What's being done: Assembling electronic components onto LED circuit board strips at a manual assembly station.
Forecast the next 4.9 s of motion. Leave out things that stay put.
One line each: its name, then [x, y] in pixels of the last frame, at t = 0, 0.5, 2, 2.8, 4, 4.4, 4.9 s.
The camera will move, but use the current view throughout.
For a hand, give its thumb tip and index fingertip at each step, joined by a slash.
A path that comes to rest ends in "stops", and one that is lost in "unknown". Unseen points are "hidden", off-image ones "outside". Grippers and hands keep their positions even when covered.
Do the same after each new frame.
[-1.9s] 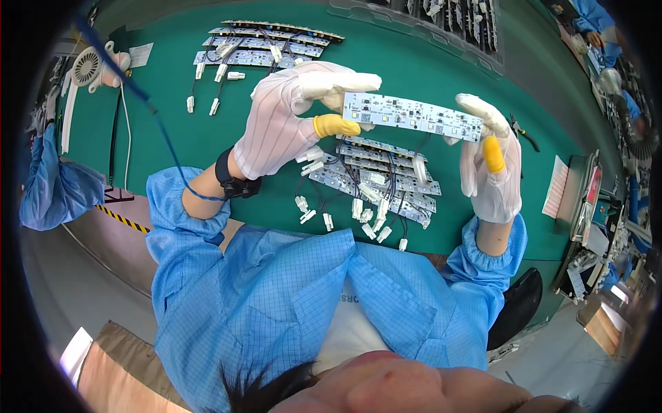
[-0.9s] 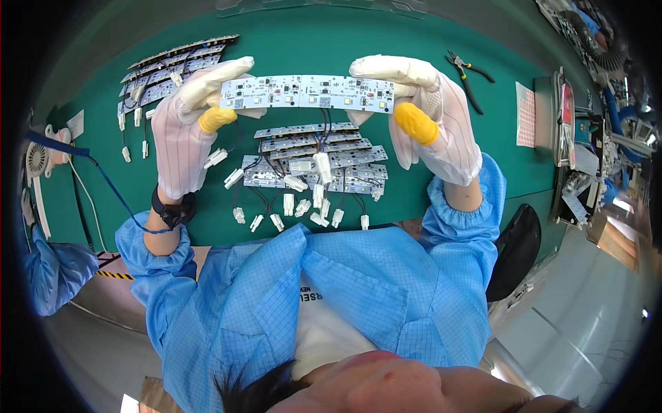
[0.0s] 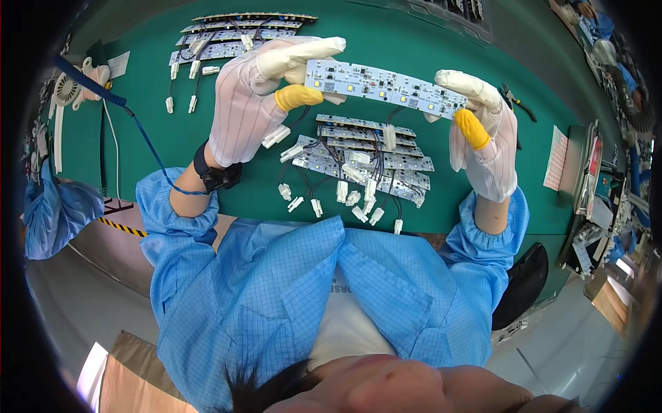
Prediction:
white LED circuit board strip with wires: [387, 87] [378, 87] [251, 5] stops
white LED circuit board strip with wires: [366, 124] [366, 124] [364, 125] [377, 82] [386, 89] [390, 90] [385, 90]
left hand: [325, 94]/[333, 49] [321, 113]/[329, 54] outside [336, 79]/[349, 69] [328, 105]/[332, 54] [320, 87]/[321, 45] [312, 110]/[320, 55]
right hand: [470, 113]/[442, 76] [443, 95]/[423, 71] [408, 124]/[392, 111] [457, 135]/[495, 50] [470, 118]/[444, 81] [470, 124]/[440, 77] [460, 113]/[438, 75]

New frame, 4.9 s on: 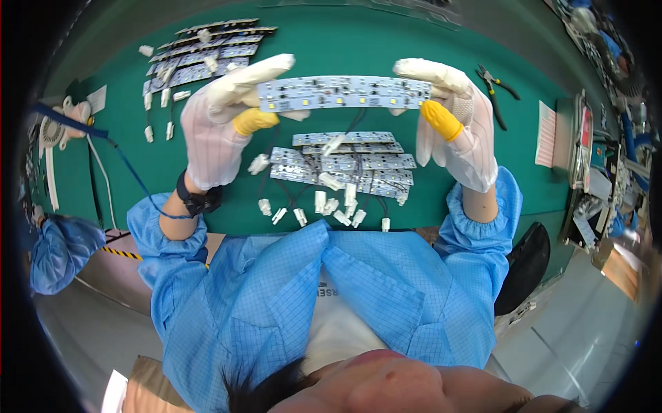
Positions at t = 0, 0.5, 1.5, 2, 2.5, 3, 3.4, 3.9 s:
white LED circuit board strip with wires: [344, 92] [345, 87] [347, 87] [341, 84] outside hidden hidden hidden
stack of LED circuit board strips: [205, 56] [205, 56] [205, 56] [205, 56] [205, 56] [195, 57] outside outside
left hand: [275, 124]/[279, 67] [283, 111]/[291, 64] [289, 101]/[293, 77] [259, 92]/[277, 65] outside [178, 104]/[184, 38] outside [150, 5]/outside
right hand: [428, 103]/[404, 68] [433, 106]/[406, 68] [440, 94]/[401, 81] [450, 102]/[397, 94] [401, 104]/[385, 64] [418, 88]/[401, 62] [429, 82]/[412, 61] [390, 121]/[377, 99]

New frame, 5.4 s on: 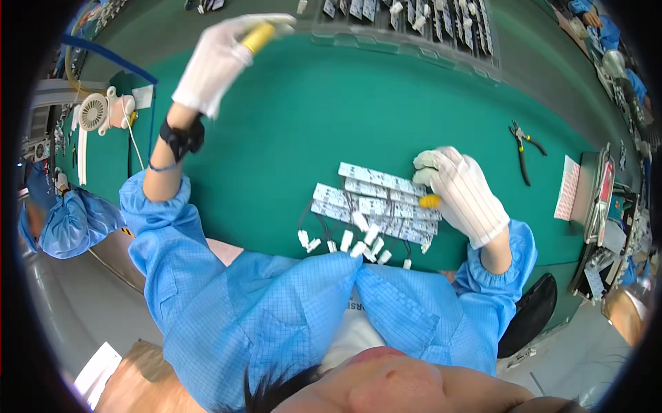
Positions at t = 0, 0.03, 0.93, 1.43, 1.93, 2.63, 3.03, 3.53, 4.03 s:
white LED circuit board strip with wires: [383, 179] [383, 179] [364, 146] [387, 164] [386, 172] [389, 171] [399, 166] [394, 161] [388, 159]
left hand: [254, 34]/[270, 17] [286, 53]/[300, 36] [333, 160]/[351, 96] [351, 182]/[358, 117] [340, 188]/[346, 133] [333, 176]/[340, 127] [323, 167]/[328, 111] [326, 161]/[321, 115] [340, 153]/[330, 109]
right hand: [431, 187]/[422, 174] [431, 187]/[423, 176] [442, 166]/[454, 95] [454, 157]/[440, 133] [474, 173]/[454, 134] [461, 182]/[450, 143] [457, 188]/[438, 143] [458, 176]/[445, 137] [454, 189]/[442, 143]

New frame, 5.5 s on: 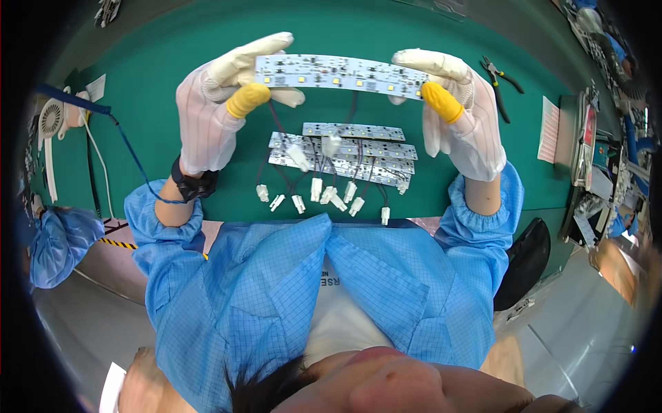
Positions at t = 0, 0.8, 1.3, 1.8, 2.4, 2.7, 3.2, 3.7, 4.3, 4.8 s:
white LED circuit board strip with wires: [342, 73] [346, 81] [351, 78] [246, 55] [200, 62] stops
white LED circuit board strip with wires: [354, 131] [354, 131] [354, 131] [354, 131] [354, 131] [354, 131] [354, 131] [373, 62] [357, 53] [345, 55]
left hand: [265, 87]/[283, 38] [274, 82]/[295, 57] [277, 85]/[292, 59] [205, 42]/[227, 46] [323, 121]/[339, 108] [298, 80]/[318, 68] [265, 47]/[300, 25] [272, 46]/[303, 25] [206, 24]/outside [296, 100]/[297, 43]
right hand: [433, 89]/[407, 61] [428, 82]/[402, 75] [449, 84]/[396, 86] [461, 146]/outside [404, 145]/[420, 81] [393, 118]/[387, 101] [386, 94]/[383, 72] [399, 66]/[377, 38] [398, 69]/[380, 57] [433, 63]/[401, 35]

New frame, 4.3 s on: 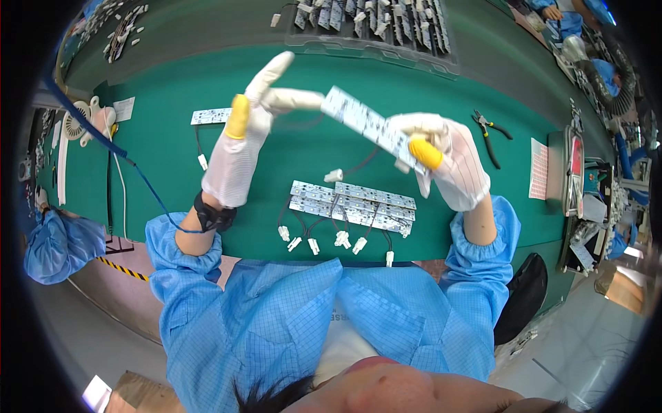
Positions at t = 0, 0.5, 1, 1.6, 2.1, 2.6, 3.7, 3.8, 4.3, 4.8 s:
white LED circuit board strip with wires: [374, 128] [363, 132] [359, 136] [368, 136] [368, 134] [362, 135] [367, 136] [366, 137] [357, 141] [234, 99]
left hand: [246, 89]/[295, 62] [319, 167]/[321, 113] [315, 164]/[315, 106] [304, 140]/[301, 99] [312, 144]/[303, 104] [306, 157]/[305, 105] [297, 137]/[318, 126] [298, 130]/[314, 121] [315, 135]/[335, 119] [209, 82]/[209, 68]
right hand: [408, 140]/[391, 127] [438, 139]/[410, 106] [429, 142]/[416, 119] [437, 169]/[406, 121] [430, 149]/[411, 119] [420, 149]/[405, 120] [434, 137]/[407, 134] [435, 136]/[406, 135] [412, 143]/[391, 116] [407, 212]/[383, 177]

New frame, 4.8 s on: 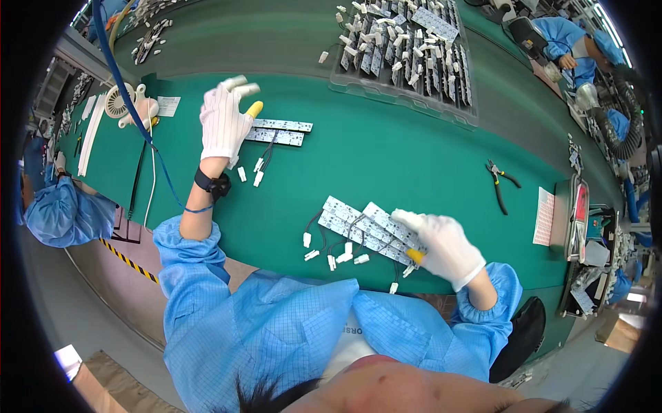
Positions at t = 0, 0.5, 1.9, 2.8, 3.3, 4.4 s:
white LED circuit board strip with wires: [396, 227] [401, 175] [394, 173] [389, 168] stops
left hand: [256, 103]/[257, 90] [359, 191]/[359, 148] [340, 168]/[338, 140] [339, 177]/[352, 138] [344, 155]/[340, 122] [338, 150]/[346, 137]
right hand: [417, 248]/[398, 214] [431, 186]/[424, 160] [442, 193]/[429, 162] [447, 181]/[431, 158] [446, 195]/[426, 161] [450, 187]/[426, 179]

